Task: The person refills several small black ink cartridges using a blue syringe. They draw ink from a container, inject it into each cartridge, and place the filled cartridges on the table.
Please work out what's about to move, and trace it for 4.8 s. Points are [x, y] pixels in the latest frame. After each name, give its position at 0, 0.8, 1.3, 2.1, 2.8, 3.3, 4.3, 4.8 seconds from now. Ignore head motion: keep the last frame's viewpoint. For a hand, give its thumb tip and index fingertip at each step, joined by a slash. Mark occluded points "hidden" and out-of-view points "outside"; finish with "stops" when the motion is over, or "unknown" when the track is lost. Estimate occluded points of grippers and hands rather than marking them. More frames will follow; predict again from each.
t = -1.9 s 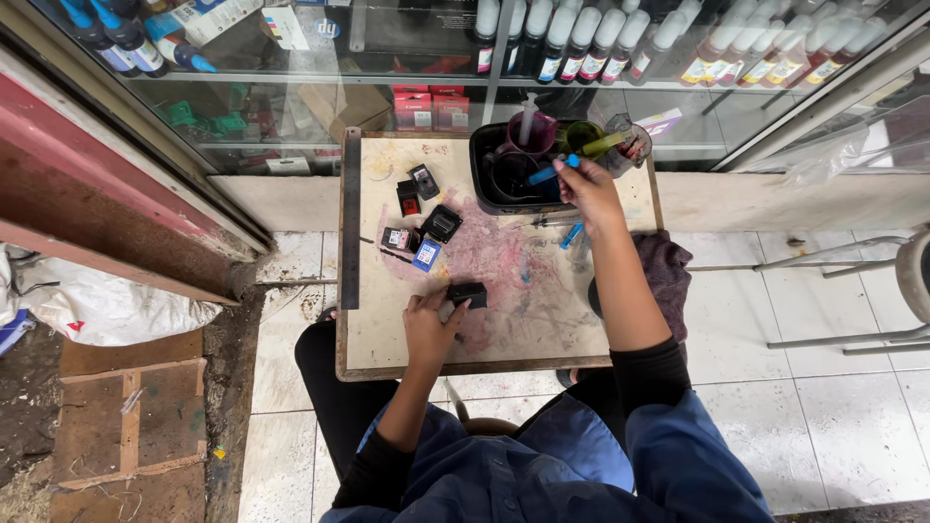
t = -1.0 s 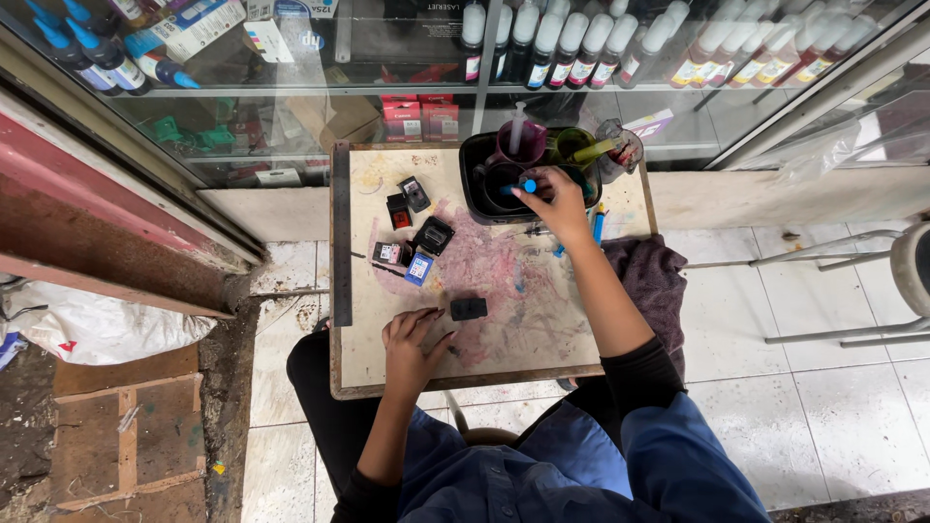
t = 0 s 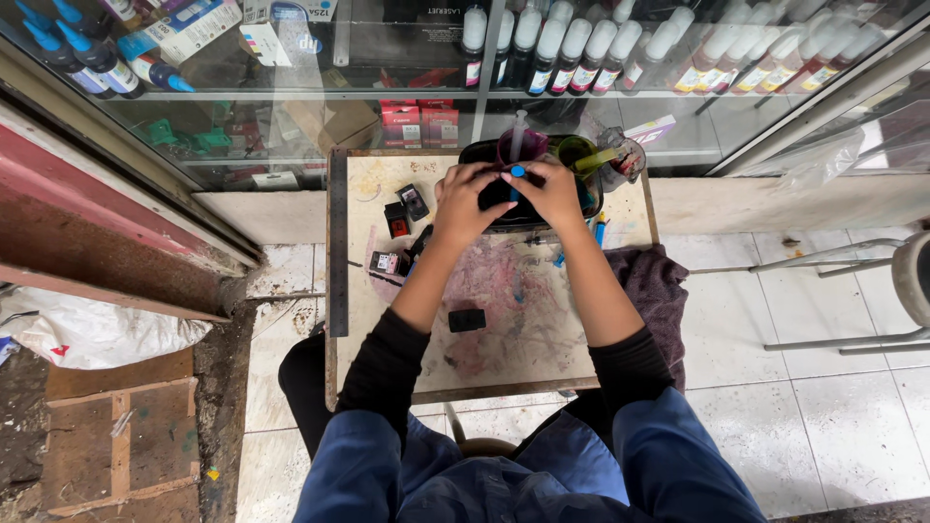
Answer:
blue syringe: [516, 171] [512, 163] [515, 163] [512, 162] [511, 161] [514, 162] [522, 161] [535, 177]
left hand: [508, 208]/[499, 179] [511, 186]/[507, 178] [511, 186]/[507, 178] [514, 185]/[510, 176] [514, 184]/[509, 174] [516, 186]/[511, 172] [520, 189]/[506, 164] [440, 329]/[438, 314]
right hand: [504, 179]/[512, 171] [501, 165]/[511, 170] [503, 163]/[514, 169] [502, 158]/[517, 168] [504, 153]/[519, 172] [506, 154]/[522, 175] [511, 154]/[519, 164] [549, 145]/[550, 170]

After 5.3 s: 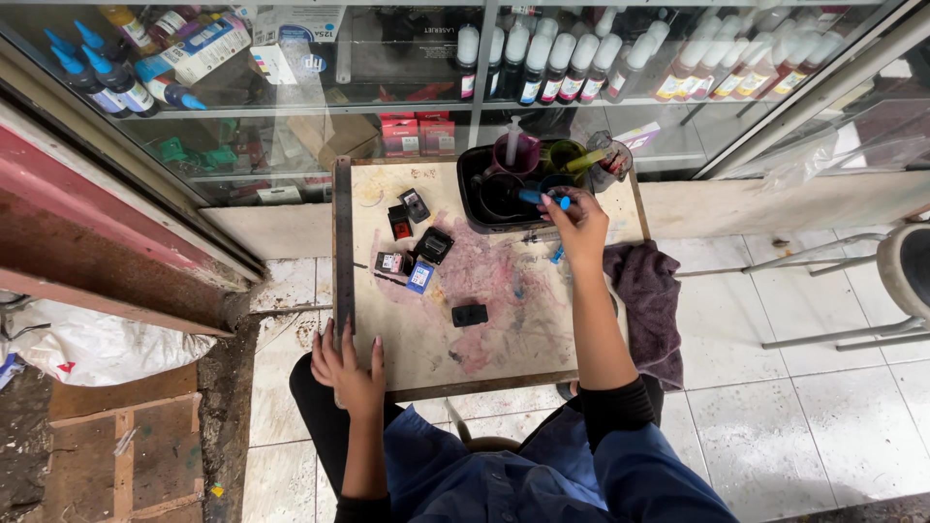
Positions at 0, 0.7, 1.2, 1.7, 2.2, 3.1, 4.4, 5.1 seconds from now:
blue syringe: [541, 199] [542, 214] [542, 226] [533, 242] [678, 293] [663, 302] [553, 355] [540, 360]
black ink cartridge: [469, 315] [469, 315] [469, 315] [469, 315] [469, 315] [469, 315] [474, 336] [473, 340]
left hand: [378, 337]/[351, 321] [378, 337]/[360, 324] [374, 336]/[362, 329] [376, 336]/[364, 332] [377, 334]/[365, 330] [440, 342]/[431, 327] [469, 351]/[458, 333] [470, 356]/[453, 342]
right hand: [544, 199]/[553, 194] [542, 215]/[556, 208] [545, 231]/[559, 225] [536, 254]/[547, 242] [673, 296]/[666, 310] [667, 312]/[675, 298] [592, 369]/[566, 355] [581, 363]/[554, 359]

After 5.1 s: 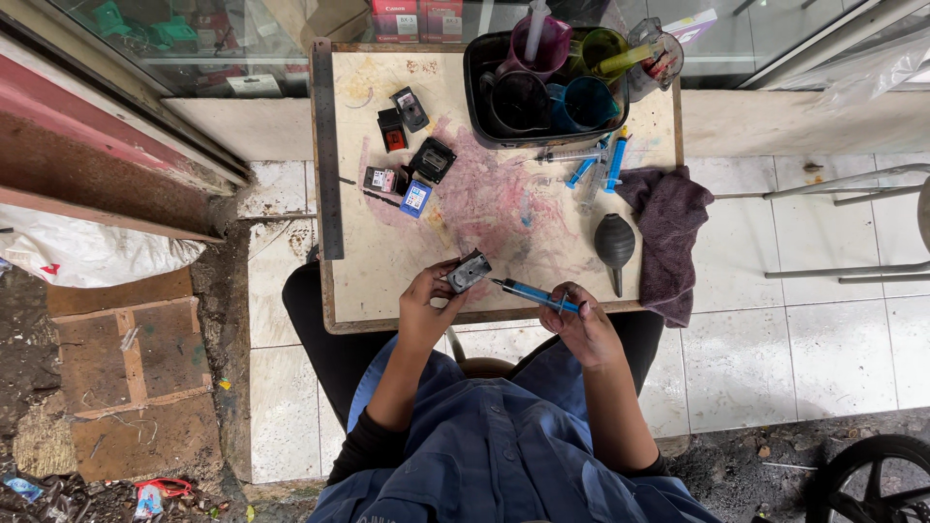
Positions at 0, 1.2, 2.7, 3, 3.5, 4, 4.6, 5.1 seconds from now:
left hand: [464, 289]/[446, 273] [470, 297]/[452, 286] stops
right hand: [585, 303]/[556, 296] [578, 327]/[546, 307] [588, 329]/[565, 313] stops

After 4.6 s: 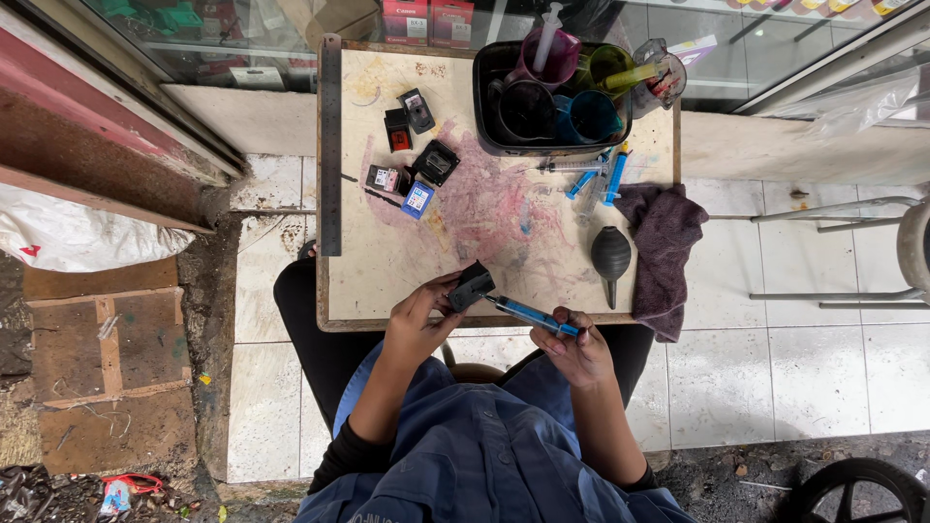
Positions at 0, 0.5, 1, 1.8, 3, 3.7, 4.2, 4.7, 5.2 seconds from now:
blue syringe: [535, 317] [536, 317] [537, 318] [537, 317] [539, 312] [600, 101] [549, 100] [546, 96] [543, 83]
black ink cartridge: [471, 286] [470, 287] [470, 288] [471, 287] [472, 287] [456, 227] [453, 229] [461, 241] [461, 241]
left hand: [465, 304]/[451, 293] [465, 306]/[451, 295] [466, 306]/[453, 296] [468, 306]/[454, 295] [466, 306]/[453, 293] [452, 244]/[438, 223] [444, 248]/[435, 227] [501, 140]/[498, 118] [533, 107]/[528, 98]
right hand: [580, 333]/[563, 323] [581, 333]/[563, 323] [579, 335]/[561, 324] [579, 336]/[561, 322] [585, 320]/[560, 313] [627, 86]/[611, 87] [558, 86]/[559, 84] [548, 78]/[548, 72] [532, 78]/[533, 64]

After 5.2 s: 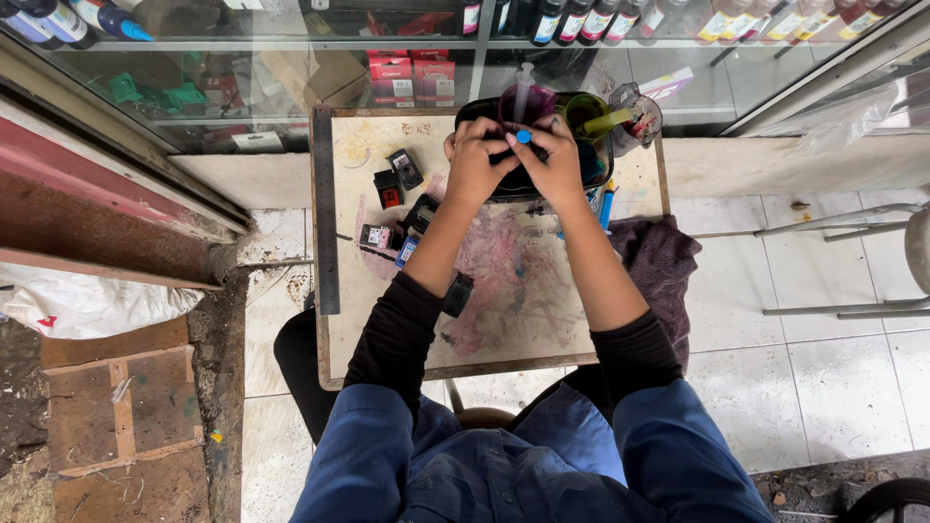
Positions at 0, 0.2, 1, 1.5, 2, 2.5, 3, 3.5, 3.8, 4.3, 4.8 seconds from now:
blue syringe: [523, 139] [520, 135] [517, 125] [516, 118] [519, 115] [516, 119] [529, 130] [543, 147] [552, 149] [549, 163] [547, 180]
left hand: [517, 160]/[511, 153] [515, 157]/[511, 152] [513, 150]/[507, 150] [514, 146]/[508, 143] [515, 145]/[508, 139] [512, 145]/[507, 141] [517, 155]/[501, 122] [427, 279]/[410, 260] [458, 326]/[438, 296] stops
right hand: [511, 138]/[512, 125] [505, 135]/[503, 126] [512, 121]/[522, 141] [511, 116]/[519, 130] [512, 113]/[520, 124] [507, 112]/[522, 131] [524, 111]/[527, 125] [573, 107]/[559, 142] [574, 126]/[566, 149] [565, 148]/[564, 159] [583, 161]/[574, 179]

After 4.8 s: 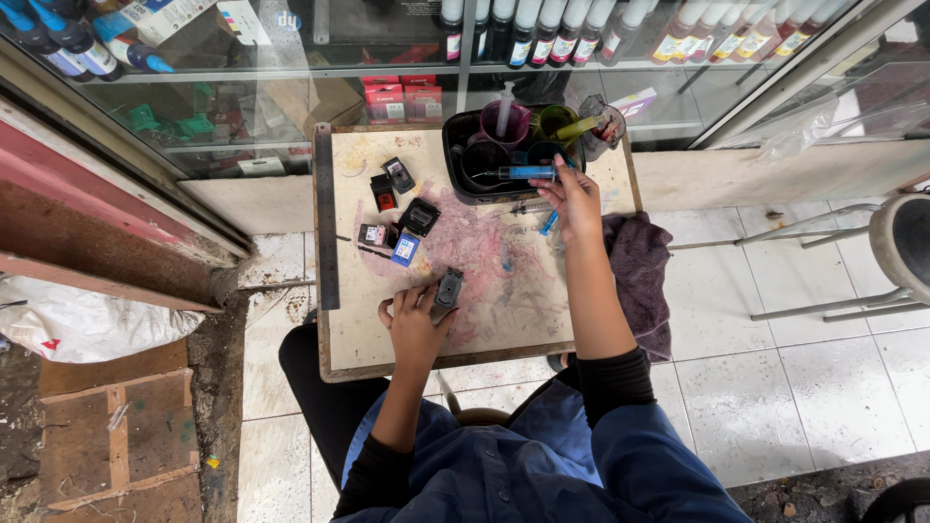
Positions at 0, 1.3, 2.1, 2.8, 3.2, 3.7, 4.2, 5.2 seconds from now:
blue syringe: [527, 173] [594, 229] [660, 296] [681, 311] [630, 319] [537, 336] [534, 334] [528, 344]
black ink cartridge: [449, 289] [430, 303] [427, 305] [433, 307] [452, 312] [451, 316] [454, 316] [459, 317]
left hand: [453, 310]/[435, 288] [442, 313]/[423, 313] [436, 317]/[418, 319] [442, 320]/[424, 317] [453, 326]/[440, 309] [446, 326]/[437, 309] [452, 327]/[445, 310] [455, 328]/[453, 311]
right hand: [557, 154]/[551, 172] [612, 238]/[613, 235] [658, 305]/[668, 293] [701, 318]/[687, 327] [656, 334]/[648, 322] [563, 337]/[551, 332] [559, 336]/[548, 330] [548, 346]/[540, 341]

